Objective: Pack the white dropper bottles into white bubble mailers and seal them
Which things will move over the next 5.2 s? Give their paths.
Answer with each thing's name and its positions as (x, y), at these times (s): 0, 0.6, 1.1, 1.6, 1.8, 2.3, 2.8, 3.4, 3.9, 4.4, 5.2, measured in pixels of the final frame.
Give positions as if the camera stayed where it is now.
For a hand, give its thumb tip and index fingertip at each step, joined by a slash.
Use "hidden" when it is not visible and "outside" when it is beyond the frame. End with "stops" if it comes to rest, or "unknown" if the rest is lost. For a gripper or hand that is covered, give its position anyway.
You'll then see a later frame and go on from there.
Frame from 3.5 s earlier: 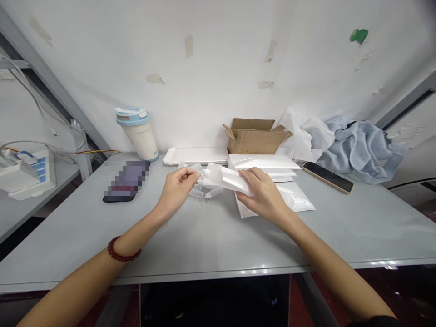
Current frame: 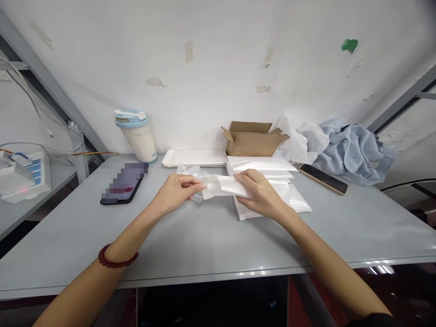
white bubble mailer: (237, 187) (237, 190) (242, 194) (252, 197) (261, 198) (266, 199) (274, 185) (273, 195) (278, 193) (279, 188) (279, 188)
left hand: (206, 186)/(205, 192) (206, 186)/(205, 184) (211, 185)/(203, 200) (208, 179)/(212, 191) (207, 184)/(215, 185) (215, 199)/(226, 194) (227, 196)/(224, 206) (252, 196)/(243, 209) (246, 189)/(239, 207) (209, 162)/(210, 160) (206, 161)/(209, 163)
right hand: (240, 194)/(231, 181) (238, 198)/(228, 182) (224, 202)/(224, 178) (233, 196)/(221, 184) (231, 197)/(221, 189) (235, 197)/(230, 203) (236, 187)/(237, 180) (251, 179)/(247, 179) (246, 182)/(246, 182) stops

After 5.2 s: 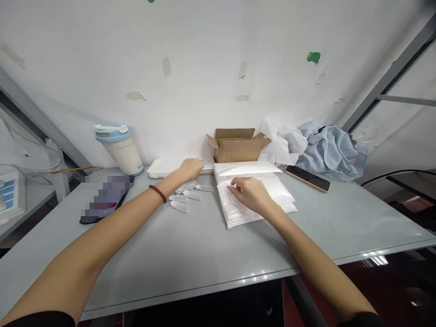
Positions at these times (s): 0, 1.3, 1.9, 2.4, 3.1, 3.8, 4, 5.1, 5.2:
white bubble mailer: (179, 165) (198, 201) (204, 186) (208, 190) (226, 202) (237, 192) (238, 192) (228, 199) (228, 199)
left hand: (194, 169)/(197, 171) (212, 220)/(218, 210) (158, 180)/(166, 164) (185, 192)/(188, 191) (200, 201)/(198, 207) (168, 187)/(170, 186) (168, 182)/(169, 184) (169, 182)/(170, 181) (165, 182)/(164, 182)
right hand: (230, 186)/(233, 188) (205, 242)/(210, 183) (227, 212)/(217, 183) (227, 210)/(216, 185) (222, 213)/(207, 197) (229, 196)/(222, 182) (229, 197)/(222, 183) (222, 204)/(216, 186) (222, 203)/(217, 186)

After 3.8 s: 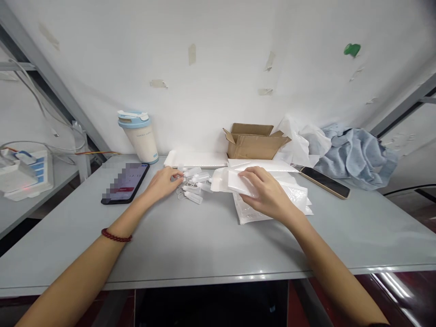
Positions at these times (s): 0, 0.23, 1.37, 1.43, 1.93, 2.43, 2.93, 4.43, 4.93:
white bubble mailer: (258, 188) (258, 188) (248, 194) (248, 194) (250, 191) (250, 196) (245, 199) stops
white dropper bottle: hidden hidden (190, 172) (188, 172) (189, 170) (207, 185) (211, 186) hidden hidden
left hand: (182, 178)/(183, 176) (183, 173)/(183, 174) (184, 172)/(184, 172) (180, 172)/(178, 172) (175, 171)/(174, 177) (200, 182)/(202, 184) (204, 185)/(206, 185) (210, 190)/(210, 189) (211, 192)/(216, 196)
right hand: (245, 192)/(238, 177) (244, 193)/(238, 178) (237, 199)/(232, 181) (236, 198)/(233, 180) (238, 197)/(234, 179) (236, 201)/(230, 184) (231, 207)/(225, 188) (229, 209)/(223, 190) (229, 212)/(222, 191)

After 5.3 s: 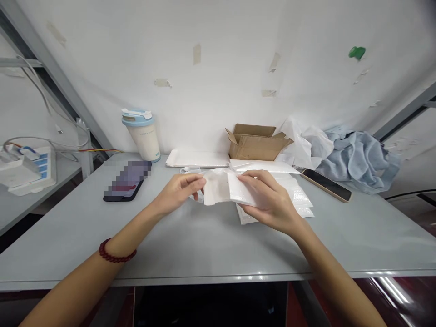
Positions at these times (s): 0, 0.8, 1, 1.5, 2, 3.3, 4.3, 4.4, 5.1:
white bubble mailer: (248, 188) (246, 200) (251, 199) (265, 194) (279, 194) (279, 190) (302, 188) stops
white bubble mailer: (198, 158) (198, 158) (198, 158) (198, 158) (198, 158) (198, 158) (198, 157) (198, 156) (232, 173)
left hand: (206, 180)/(205, 192) (219, 193)/(207, 211) (213, 189)/(213, 204) (223, 207)/(233, 196) (224, 205)/(230, 204) (227, 175)/(225, 180) (185, 161)/(186, 164) (185, 158)/(185, 162) (201, 187)/(208, 185)
right hand: (244, 202)/(236, 180) (234, 202)/(220, 187) (233, 201)/(222, 192) (238, 204)/(230, 207) (239, 205)/(229, 203) (257, 177)/(254, 176) (252, 181)/(254, 181) (252, 180)/(254, 180) (243, 191)/(233, 179)

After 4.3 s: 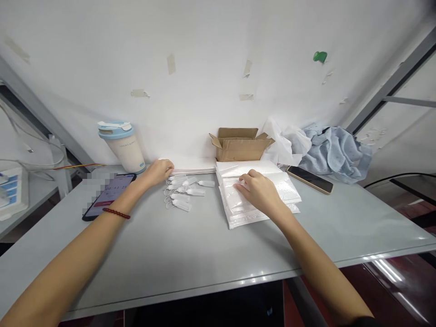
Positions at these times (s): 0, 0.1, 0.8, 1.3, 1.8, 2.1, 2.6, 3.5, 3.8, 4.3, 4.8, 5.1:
white bubble mailer: (185, 164) (184, 163) (213, 179) (223, 183) (231, 201) (232, 204) (249, 188) (246, 193) (242, 199) (244, 196) stops
white dropper bottle: hidden hidden hidden hidden hidden (179, 181) (179, 181) (179, 179) (196, 189) hidden hidden hidden
left hand: (172, 169)/(174, 172) (171, 167)/(172, 170) (186, 195)/(193, 193) (183, 185)/(183, 173) (204, 204)/(204, 200) (204, 204)/(204, 211) (180, 186)/(180, 186) (173, 176)/(175, 178) (187, 188)/(190, 189) (183, 185)/(187, 186) (173, 206)/(176, 206) (175, 203)/(176, 206)
right hand: (238, 183)/(241, 183) (238, 182)/(241, 182) (227, 195)/(214, 185) (238, 189)/(229, 192) (215, 222)/(207, 191) (213, 226)/(207, 193) (232, 190)/(231, 174) (230, 197)/(227, 180) (227, 204)/(222, 185) (228, 199)/(225, 180) (232, 192)/(231, 175) (230, 195)/(229, 178)

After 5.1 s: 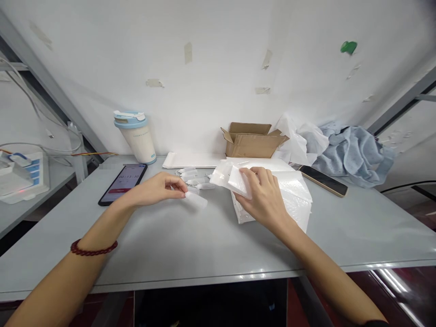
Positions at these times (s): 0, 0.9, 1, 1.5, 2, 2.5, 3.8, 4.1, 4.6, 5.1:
white bubble mailer: (260, 190) (251, 200) (251, 201) (259, 190) (259, 191) (248, 204) (246, 214) (247, 215) (260, 178) (262, 162)
white dropper bottle: (196, 200) (209, 189) hidden hidden hidden hidden hidden hidden hidden hidden
white dropper bottle: (192, 190) (190, 190) (190, 190) (189, 189) (190, 179) (212, 192) hidden hidden hidden hidden
left hand: (186, 194)/(187, 197) (209, 192)/(212, 191) (212, 198)/(218, 201) (178, 189)/(181, 188) (179, 180)/(178, 182) (207, 192)/(209, 193) (207, 190)/(210, 199) (205, 201)/(223, 198) (221, 180)/(219, 186) (245, 158)/(237, 164)
right hand: (241, 190)/(240, 173) (232, 201)/(226, 185) (232, 202)/(226, 185) (242, 191)/(239, 174) (241, 192)/(238, 175) (232, 207)/(225, 187) (223, 215)/(213, 202) (230, 216)/(220, 204) (261, 183)/(254, 166) (258, 171)/(255, 167)

